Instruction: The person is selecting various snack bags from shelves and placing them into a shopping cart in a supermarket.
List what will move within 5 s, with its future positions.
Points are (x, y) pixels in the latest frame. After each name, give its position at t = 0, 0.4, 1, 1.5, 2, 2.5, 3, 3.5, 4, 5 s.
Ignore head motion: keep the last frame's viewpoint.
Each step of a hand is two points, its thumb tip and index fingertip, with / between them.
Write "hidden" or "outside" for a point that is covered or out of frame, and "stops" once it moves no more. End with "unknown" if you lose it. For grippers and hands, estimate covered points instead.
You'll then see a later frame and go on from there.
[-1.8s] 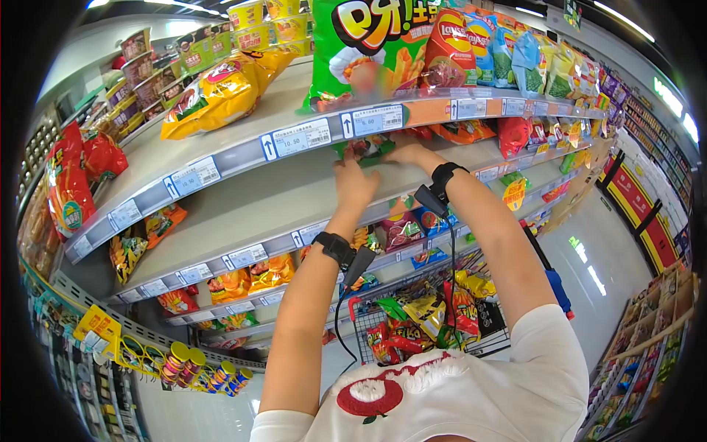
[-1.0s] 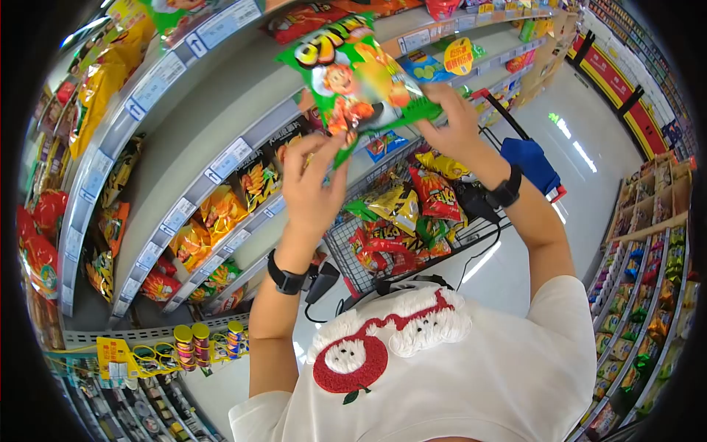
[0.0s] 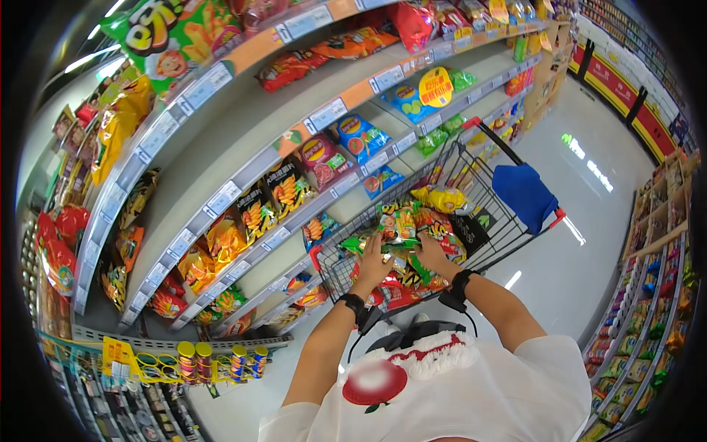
orange potato-stick snack bag: (356, 43) (356, 43) (356, 43) (360, 42) (345, 42) (356, 136) (364, 285) (365, 283) (365, 283) (371, 301)
left hand: (393, 258)/(378, 233) (364, 215)/(359, 196) (330, 62)/(319, 52) (327, 57)/(319, 42) (323, 48)/(315, 37) (327, 190)/(319, 185) (358, 316)/(352, 312) (373, 318)/(362, 310) (381, 323)/(369, 309) (366, 312)/(362, 309)
right hand: (415, 247)/(418, 235) (413, 221)/(415, 204) (370, 54)/(368, 39) (363, 57)/(362, 34) (381, 38)/(381, 29) (388, 179)/(393, 160) (379, 306)/(376, 296) (391, 307)/(391, 298) (388, 307)/(391, 297) (401, 301)/(397, 295)

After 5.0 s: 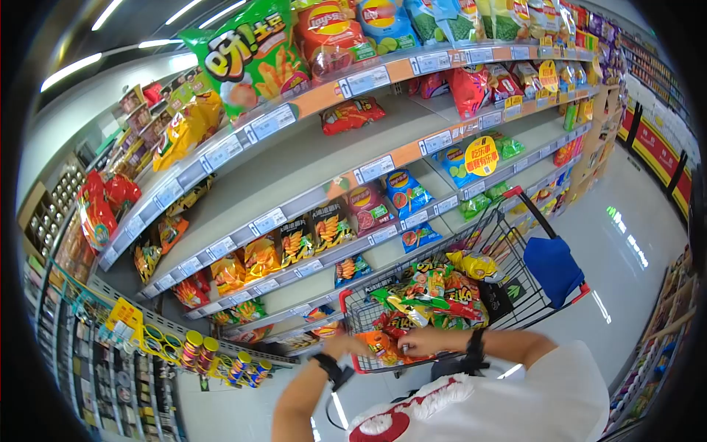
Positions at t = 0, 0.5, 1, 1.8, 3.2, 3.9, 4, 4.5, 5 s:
red potato-stick snack bag: (352, 115) (352, 115) (354, 116) (361, 120) (421, 326) (428, 331) (428, 330) (437, 328) (437, 328)
left hand: (373, 355)/(370, 351) (334, 141)/(323, 133) (345, 138)/(327, 121) (330, 123)/(328, 128) (397, 343)/(389, 333) (404, 351)/(394, 340) (399, 357)/(392, 345) (272, 370)/(272, 365) (176, 328)/(175, 322)
right hand: (406, 351)/(405, 345) (399, 128)/(399, 120) (374, 126)/(376, 104) (384, 98)/(384, 107) (449, 332)/(452, 317) (445, 334)/(449, 318) (447, 333)/(450, 319) (296, 336)/(290, 331) (184, 280)/(181, 274)

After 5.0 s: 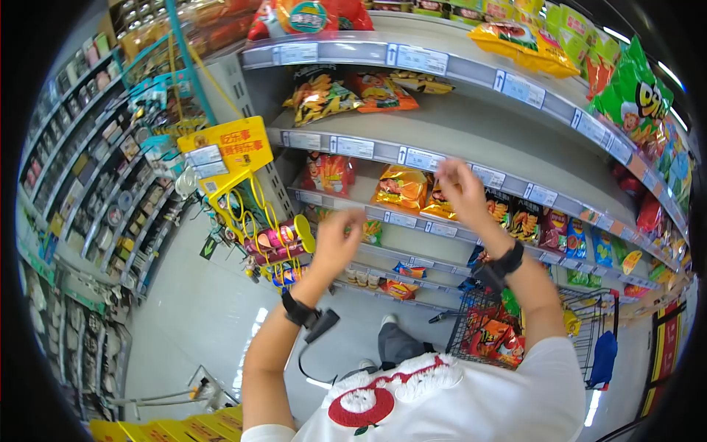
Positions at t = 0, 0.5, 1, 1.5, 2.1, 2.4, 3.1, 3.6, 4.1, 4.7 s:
black and yellow chip bag: (421, 82) (421, 82) (433, 95) (475, 121) (575, 285) (561, 332) (509, 316) (507, 313) hidden hidden
left hand: (357, 225)/(363, 216) (409, 101)/(403, 73) (420, 83)/(415, 75) (453, 119)/(457, 106) (537, 308)/(546, 303) (536, 333)/(537, 334) (487, 334)/(490, 331) (485, 334)/(489, 328) (464, 231)/(468, 221) (328, 116)/(296, 93)
right hand: (442, 180)/(441, 169) (456, 92)/(454, 94) (451, 88)/(445, 86) (498, 128)/(507, 126) (569, 335)/(581, 337) (550, 366)/(557, 369) (519, 338)/(524, 332) (527, 327)/(531, 319) (488, 211)/(486, 203) (341, 105)/(348, 81)

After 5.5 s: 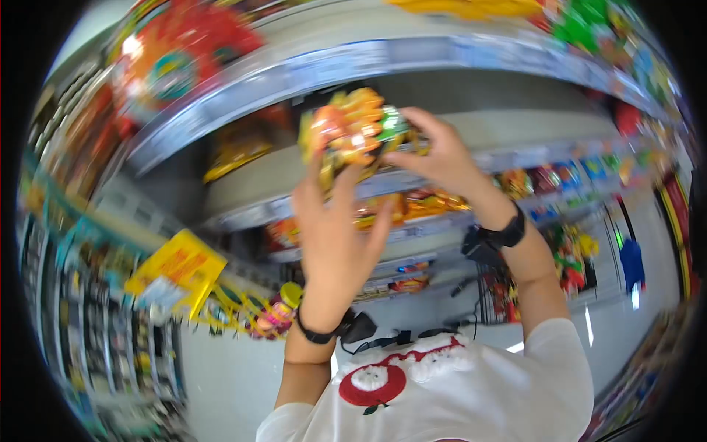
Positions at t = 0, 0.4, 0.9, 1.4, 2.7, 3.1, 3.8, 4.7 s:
black and yellow chip bag: (356, 133) (566, 182) (632, 268) (602, 281) hidden hidden (636, 266) hidden
orange potato-stick snack bag: (309, 113) (309, 113) (309, 113) hidden (296, 115) (311, 125) (637, 216) (616, 281)
left hand: (376, 209)/(354, 168) (563, 296)/(572, 238) (629, 267)/(632, 264) (599, 268)/(595, 267) (320, 160)/(294, 149) (316, 147)/(299, 140) (586, 231)/(591, 226) (583, 288)/(583, 277)
right hand: (385, 161)/(392, 118) (566, 234)/(572, 203) (618, 288)/(623, 283) (578, 292)/(581, 290) (318, 118)/(328, 97) (341, 113)/(352, 101) (608, 253)/(619, 246) (586, 305)/(591, 301)

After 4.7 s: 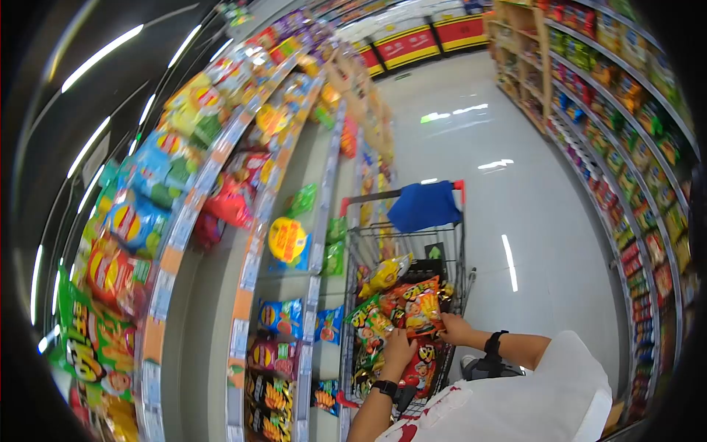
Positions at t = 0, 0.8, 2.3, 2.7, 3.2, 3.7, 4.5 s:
orange potato-stick snack bag: (419, 306) (420, 323) stops
left hand: (416, 341)/(404, 333) outside unknown
right hand: (440, 333)/(442, 317) outside unknown

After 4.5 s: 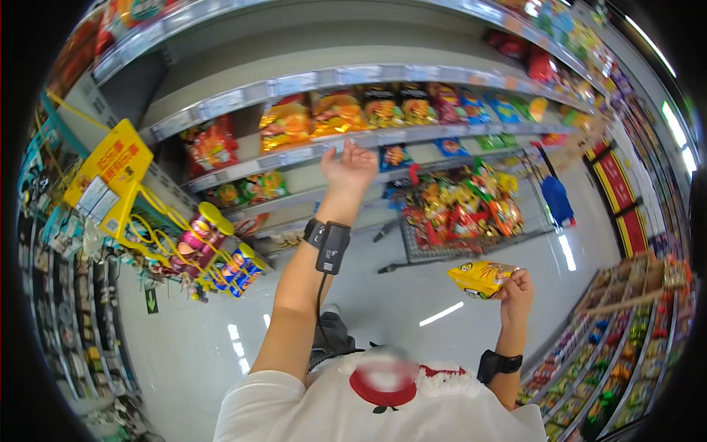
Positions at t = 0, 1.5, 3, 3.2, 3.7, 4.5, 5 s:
yellow snack bag: (482, 278) (464, 232) (471, 235) stops
wire shopping cart with red corners: (477, 204) (477, 204) (471, 216) (460, 215) (445, 222) stops
left hand: (334, 145)/(347, 139) (496, 218)/(495, 204) (424, 200)/(414, 197) (420, 203)/(408, 200) (407, 243)/(387, 220) (387, 266)/(363, 247) (386, 262)/(363, 247)
right hand: (506, 278)/(514, 279) (505, 236)/(512, 240) (563, 200)/(566, 206) (560, 206)/(563, 210) (552, 220)/(558, 220) (542, 223)/(556, 210) (542, 217)/(556, 207)

